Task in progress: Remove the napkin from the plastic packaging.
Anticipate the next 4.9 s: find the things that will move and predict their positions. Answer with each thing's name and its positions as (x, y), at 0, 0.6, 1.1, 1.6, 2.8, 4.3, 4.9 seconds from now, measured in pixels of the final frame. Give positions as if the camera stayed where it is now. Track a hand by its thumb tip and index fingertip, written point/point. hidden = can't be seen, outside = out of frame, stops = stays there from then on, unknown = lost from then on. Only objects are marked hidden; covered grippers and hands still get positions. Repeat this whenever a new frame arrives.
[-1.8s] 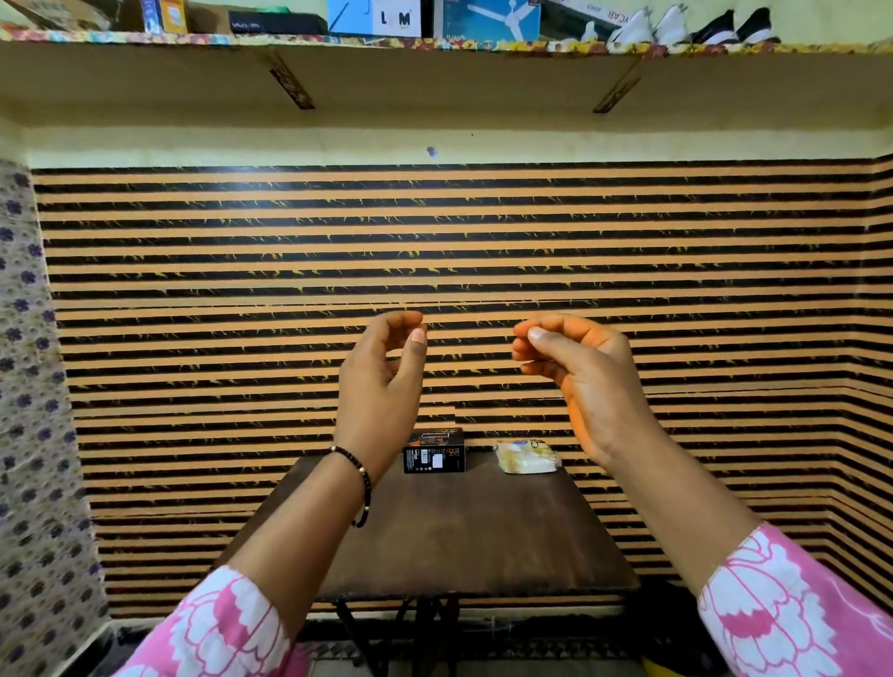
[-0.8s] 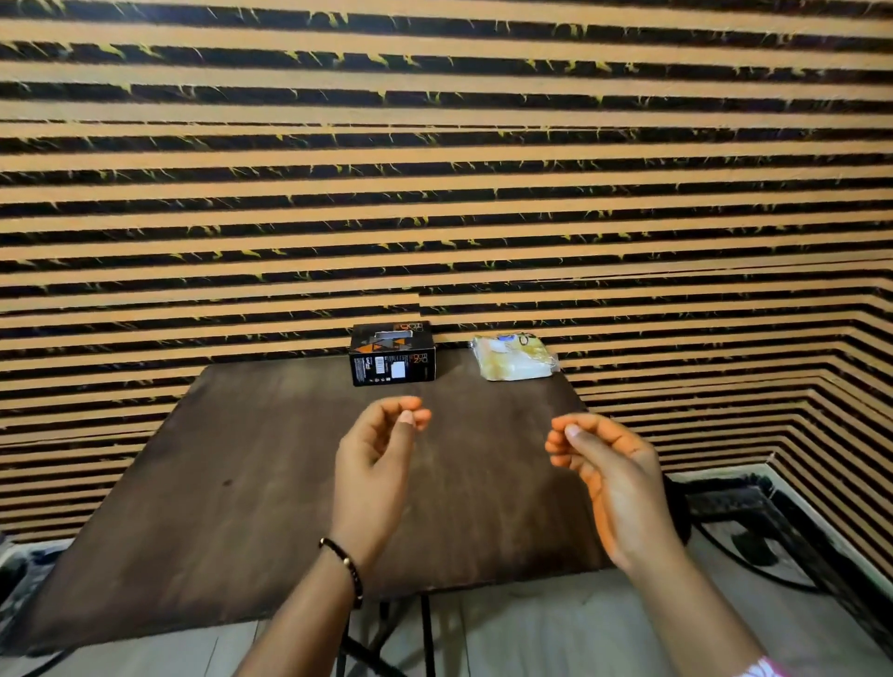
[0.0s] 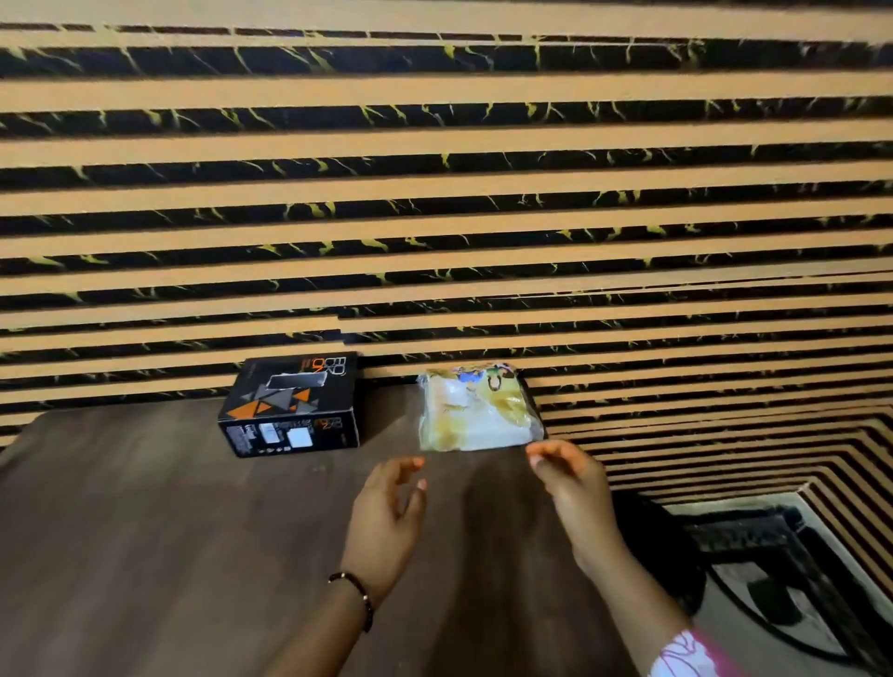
clear and yellow printed plastic packaging: (477, 405) (476, 399) (466, 425) (379, 569) (300, 660) outside (318, 668)
stack of white napkins with orange border: (477, 415) (479, 407) (467, 433) (370, 589) outside outside outside
left hand: (420, 482)/(427, 463) (448, 446)/(465, 397) (435, 476)/(465, 426) (338, 655)/(379, 582) outside/(297, 639) outside/(299, 642) outside/(299, 625)
right hand: (529, 460)/(524, 455) (511, 444)/(496, 395) (511, 470)/(476, 429) (442, 651)/(391, 588) (345, 659)/(336, 635) (350, 632)/(329, 643) (430, 636)/(415, 611)

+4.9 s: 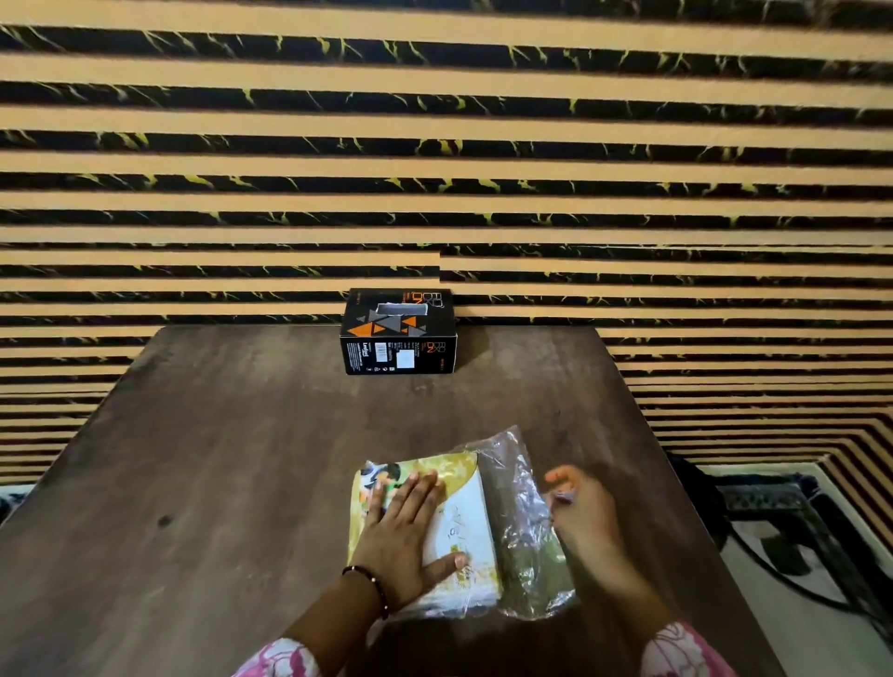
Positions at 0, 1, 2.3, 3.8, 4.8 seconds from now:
clear and yellow printed plastic packaging: (458, 528) (442, 528) (432, 533) (397, 552) (381, 550)
stack of white napkins with orange border: (435, 533) (428, 535) (444, 539) (521, 535) (559, 540)
left hand: (462, 550)/(433, 499) (445, 545)/(424, 497) (331, 524)/(338, 522) (409, 547)/(394, 505) (433, 555)/(415, 509)
right hand: (552, 508)/(541, 488) (477, 508)/(477, 512) (479, 535)/(486, 522) (536, 524)/(540, 518) (581, 521)/(582, 510)

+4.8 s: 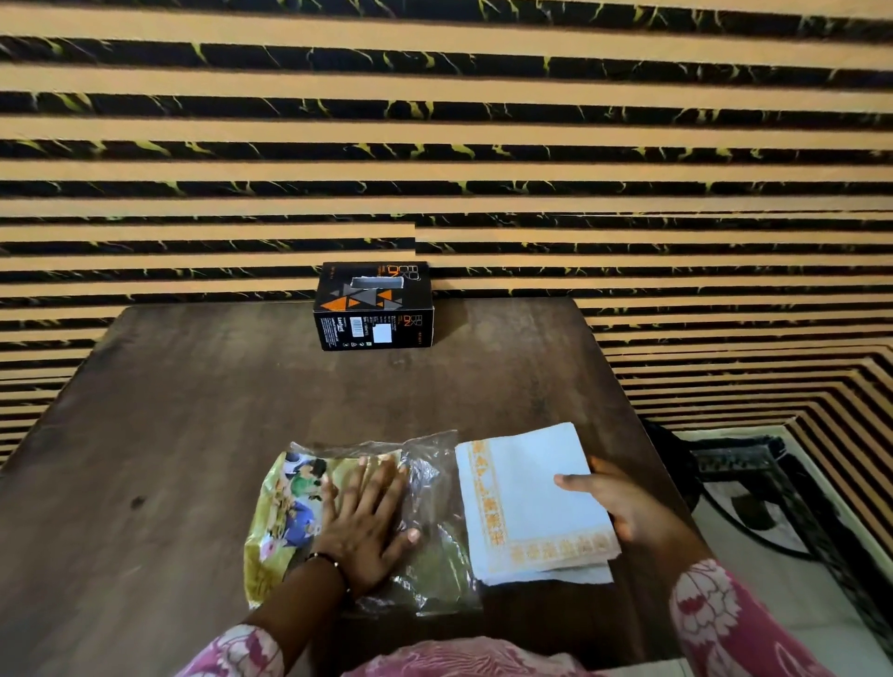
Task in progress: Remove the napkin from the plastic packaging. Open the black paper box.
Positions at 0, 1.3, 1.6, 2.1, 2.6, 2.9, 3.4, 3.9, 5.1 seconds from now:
clear and yellow printed plastic packaging: (366, 523) (217, 534) (202, 529) (147, 531) stops
stack of white napkins with orange border: (534, 504) (528, 455) (528, 455) (576, 491) (592, 490) (611, 475) stops
black paper box with orange and grey triangles: (374, 303) (374, 303) (374, 303) (374, 303) (374, 303) (374, 303) (375, 296) (385, 315) (371, 416)
left hand: (412, 523)/(394, 481) (188, 574)/(161, 521) (176, 566)/(141, 521) (438, 553)/(441, 483) (532, 566)/(534, 493) (465, 463)/(452, 408) (344, 318)/(318, 294) (359, 342)/(328, 312) (410, 419)/(403, 377)
right hand: (555, 485)/(557, 475) (246, 546)/(223, 491) (217, 530)/(197, 489) (494, 480)/(517, 473) (558, 501)/(574, 488) (492, 450)/(507, 402) (414, 303)/(430, 293) (420, 331)/(433, 312) (452, 432)/(440, 427)

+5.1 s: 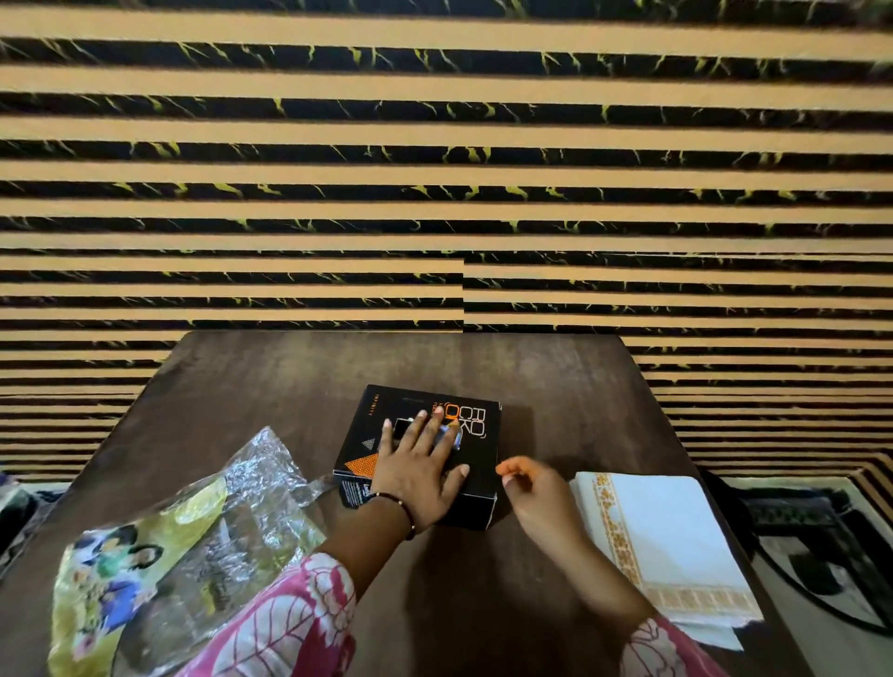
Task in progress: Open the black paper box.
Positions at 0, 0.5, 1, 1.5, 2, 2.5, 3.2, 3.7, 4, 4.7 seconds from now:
black paper box with orange and grey triangles: (420, 454) (419, 452) (418, 453) (419, 453) (419, 448) (413, 441) (413, 439) (412, 436) (405, 433) (401, 447)
left hand: (464, 462)/(454, 416) (463, 463)/(455, 415) (463, 462)/(455, 414) (463, 463)/(455, 413) (460, 453)/(453, 409) (467, 448)/(448, 403) (472, 500)/(450, 409) (472, 490)/(450, 409) (464, 466)/(437, 395) (458, 478)/(439, 417)
right hand: (504, 476)/(491, 470) (514, 474)/(500, 442) (496, 462)/(501, 459) (521, 462)/(518, 408) (540, 485)/(501, 447) (497, 530)/(460, 498) (496, 408)/(489, 416) (469, 386)/(452, 394) (495, 409)/(501, 402) (493, 441)/(511, 419)

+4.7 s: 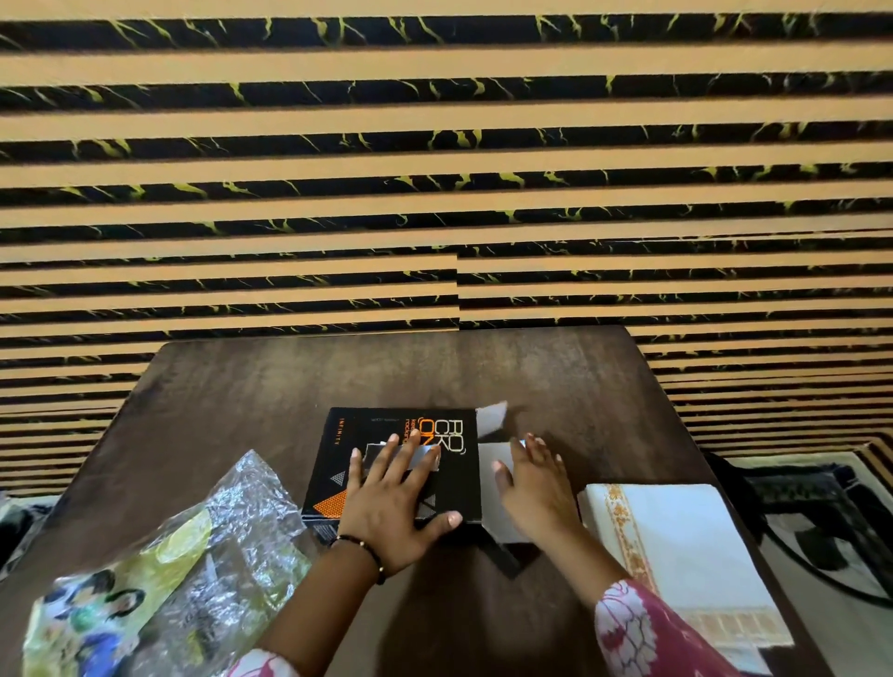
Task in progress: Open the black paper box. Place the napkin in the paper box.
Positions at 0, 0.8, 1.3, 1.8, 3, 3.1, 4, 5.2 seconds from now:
stack of white napkins with orange border: (681, 563) (678, 574) (693, 581) (724, 595) (794, 606) (821, 609) (777, 590) hidden
black paper box with orange and grey triangles: (396, 472) (403, 494) (403, 494) (403, 494) (403, 494) (403, 494) (403, 494) hidden
left hand: (459, 511)/(436, 436) (617, 540)/(611, 497) (632, 572)/(605, 558) (681, 598)/(651, 560) (715, 592)/(696, 526) (749, 594)/(711, 522) (666, 548)/(673, 517) unknown
right hand: (496, 457)/(514, 429) (715, 549)/(742, 530) (721, 570)/(722, 565) (751, 605)/(732, 567) (803, 603)/(807, 565) (824, 607)/(811, 535) (830, 609)/(729, 545) unknown

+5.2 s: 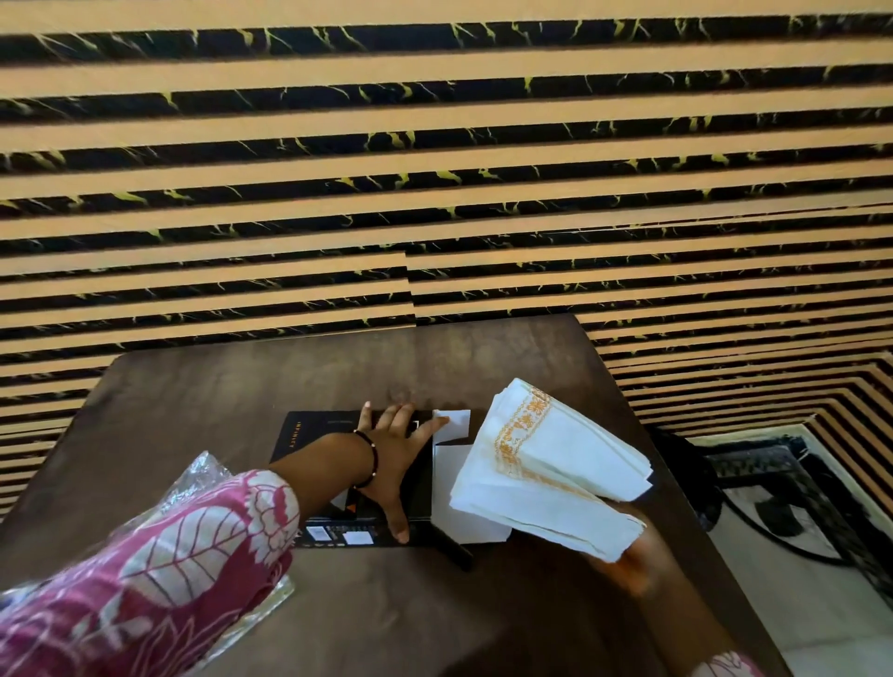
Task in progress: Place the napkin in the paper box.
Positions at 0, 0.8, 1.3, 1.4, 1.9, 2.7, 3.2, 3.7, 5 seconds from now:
stack of white napkins with orange border: hidden hidden (511, 500) (505, 507) (506, 485) (505, 497) (507, 505) (498, 507) (477, 498)

